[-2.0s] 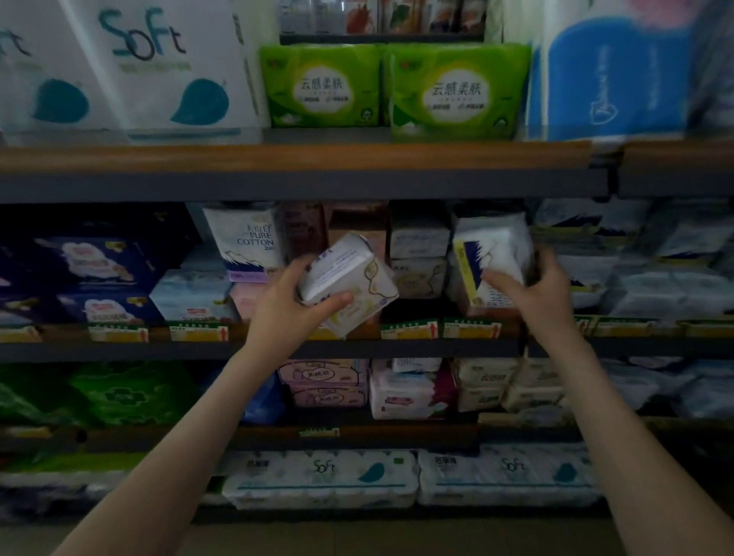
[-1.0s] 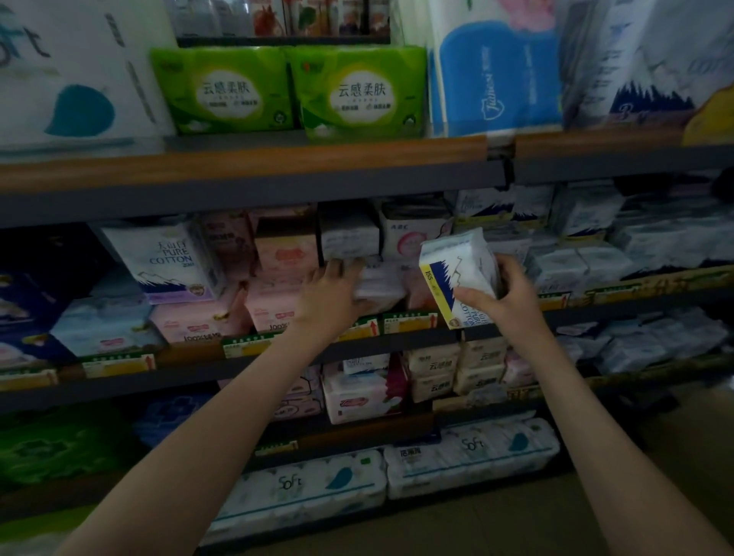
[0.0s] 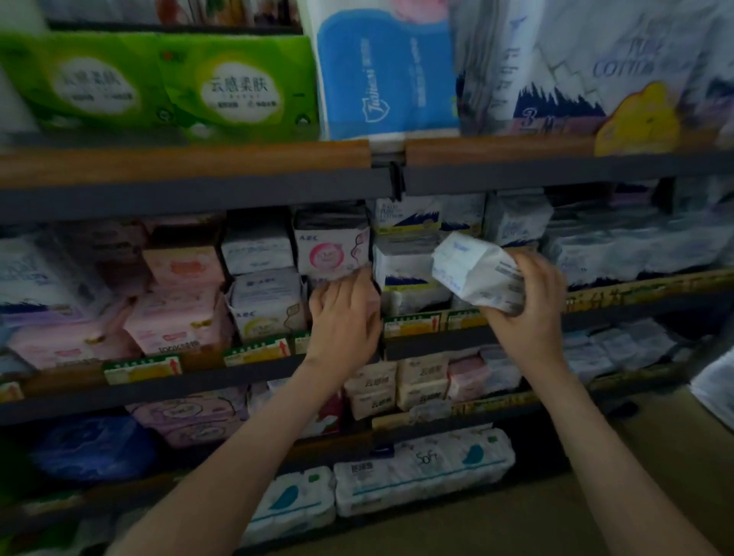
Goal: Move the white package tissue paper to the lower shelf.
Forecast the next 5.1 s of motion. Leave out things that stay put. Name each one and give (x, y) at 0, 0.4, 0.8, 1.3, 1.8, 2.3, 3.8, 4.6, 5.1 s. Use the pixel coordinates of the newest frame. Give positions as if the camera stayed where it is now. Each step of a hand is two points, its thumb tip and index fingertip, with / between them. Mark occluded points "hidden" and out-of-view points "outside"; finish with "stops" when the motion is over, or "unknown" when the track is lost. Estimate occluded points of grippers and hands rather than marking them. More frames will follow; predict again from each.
white mountain pack with yellow stripe: (478, 273) (433, 244) (417, 226) (429, 227) stops
white ABC pack with pink circle: (333, 245) (333, 245) (333, 245) (338, 238) (350, 279) (341, 320) (331, 247) (317, 240) (339, 248)
left hand: (373, 313)/(363, 273) (409, 279)/(371, 233) (350, 283)/(338, 245) (337, 284)/(327, 244) (358, 298)/(333, 261) (324, 295)/(284, 261) (301, 294)/(285, 259) (316, 267)/(277, 241) (319, 243)/(301, 213)
right hand: (480, 293)/(512, 253) (446, 256)/(456, 211) (431, 230)/(427, 210) (397, 273)/(396, 239) (363, 312)/(376, 245) (357, 312)/(368, 266) (350, 332)/(337, 291) (346, 316)/(341, 266) (359, 319)/(370, 268)

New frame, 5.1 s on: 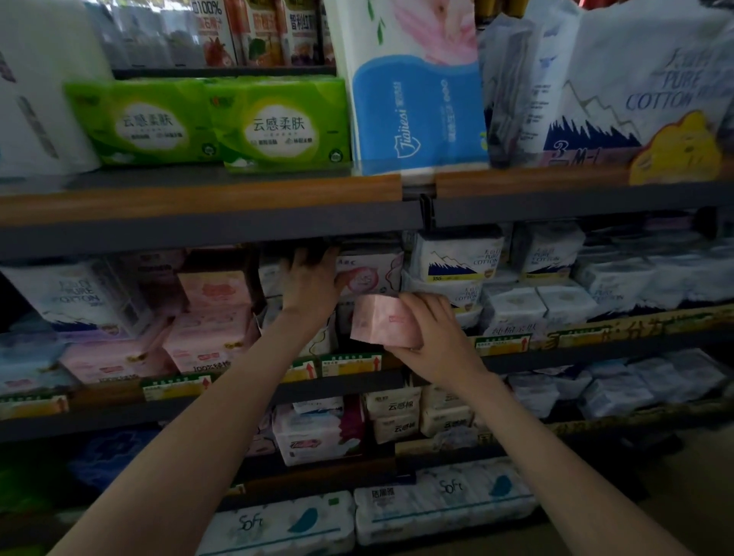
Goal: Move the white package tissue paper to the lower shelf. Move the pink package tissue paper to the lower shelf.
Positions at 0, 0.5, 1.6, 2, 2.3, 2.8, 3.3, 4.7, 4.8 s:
small pink box: (385, 321) (329, 360) outside outside outside outside outside hidden hidden
left hand: (347, 267)/(330, 238) (273, 380)/(271, 324) outside outside outside outside outside outside (25, 370)/(15, 311)
right hand: (387, 344)/(399, 293) (315, 373)/(323, 325) outside outside outside outside outside (18, 394)/(37, 353) (77, 365)/(115, 328)

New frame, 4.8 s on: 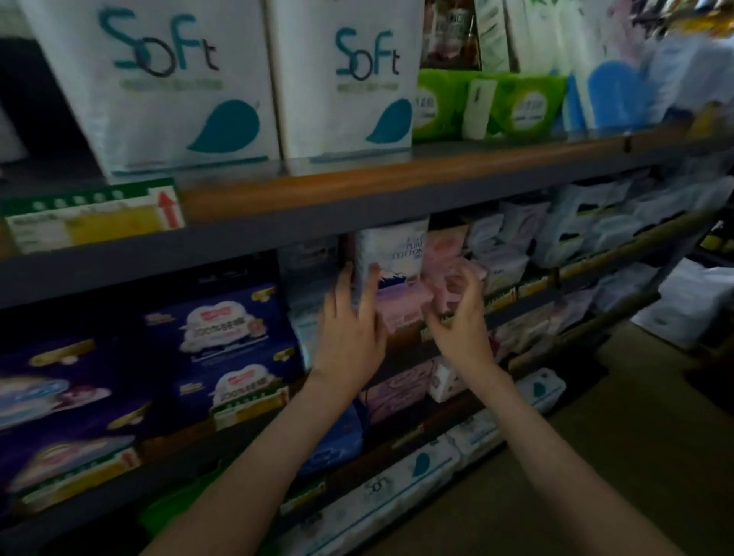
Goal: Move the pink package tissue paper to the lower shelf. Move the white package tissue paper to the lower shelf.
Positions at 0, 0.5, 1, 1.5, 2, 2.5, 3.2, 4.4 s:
white Pure Cotton pack with purple stripe: (391, 257) (468, 252) (602, 229) (633, 234) outside outside outside (730, 162)
left hand: (375, 323)/(366, 271) (464, 282)/(433, 248) (586, 255)/(581, 219) (577, 269)/(569, 251) (684, 259)/(679, 243) (715, 233)/(696, 229) (696, 217)/(697, 195) (698, 194)/(688, 173)
right hand: (422, 306)/(453, 268) (453, 287)/(447, 247) (583, 263)/(556, 230) (627, 238)/(648, 228) outside outside outside (719, 174)/(725, 153)

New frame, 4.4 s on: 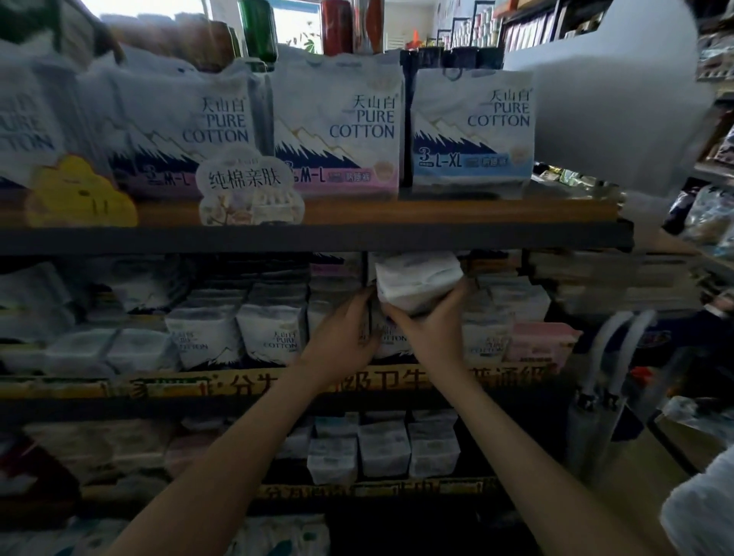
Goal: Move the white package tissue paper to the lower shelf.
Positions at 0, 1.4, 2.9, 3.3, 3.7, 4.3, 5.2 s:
white Pure Cotton pack with purple stripe: (417, 281) (399, 283) stops
left hand: (381, 329)/(374, 286) (376, 335)/(369, 291) outside outside outside outside outside
right hand: (384, 300)/(442, 260) (399, 332)/(414, 280) outside outside outside outside outside

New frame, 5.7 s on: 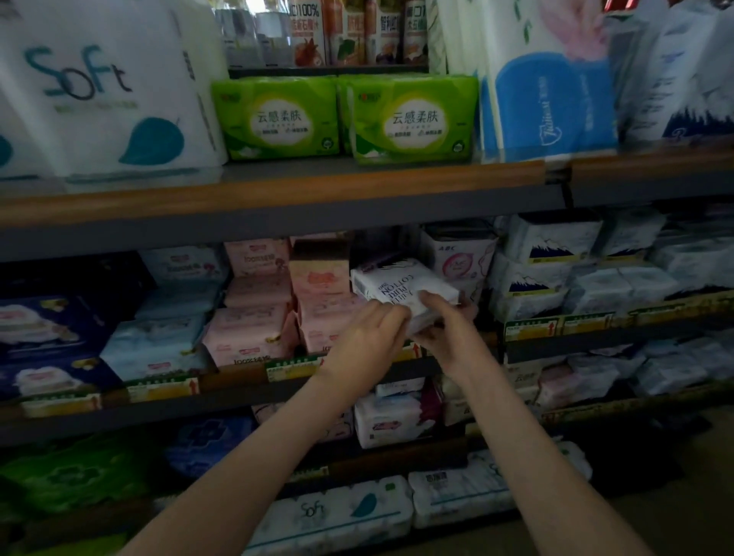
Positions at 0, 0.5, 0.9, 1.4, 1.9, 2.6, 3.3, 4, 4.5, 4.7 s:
white Pure Cotton pack with purple stripe: (404, 292) (470, 359) (527, 362) outside outside outside outside outside outside outside
left hand: (403, 323)/(405, 317) (439, 336)/(428, 307) (513, 358)/(508, 348) outside outside outside outside outside outside outside
right hand: (413, 292)/(426, 293) (500, 345)/(488, 327) (594, 353)/(556, 349) outside outside outside outside outside outside outside

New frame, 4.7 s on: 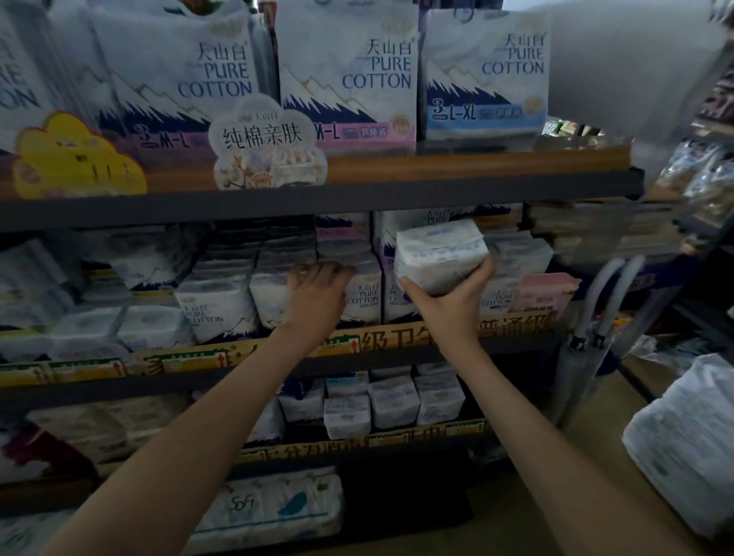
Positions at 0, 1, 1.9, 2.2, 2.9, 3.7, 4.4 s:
white Pure Cotton pack with purple stripe: (442, 257) (481, 275) (427, 274) (414, 286) (409, 281) (407, 283) (411, 289)
left hand: (329, 312)/(345, 282) (374, 310)/(407, 282) (370, 291)/(375, 255) (372, 296)/(371, 257) (341, 305)/(350, 273) (380, 314)/(365, 262) (358, 315)/(362, 265)
right hand: (404, 279)/(475, 244) (452, 286)/(519, 264) (404, 282)/(455, 242) (402, 319)/(437, 248) (397, 305)/(421, 263) (420, 309)/(415, 263) (388, 312)/(432, 258)

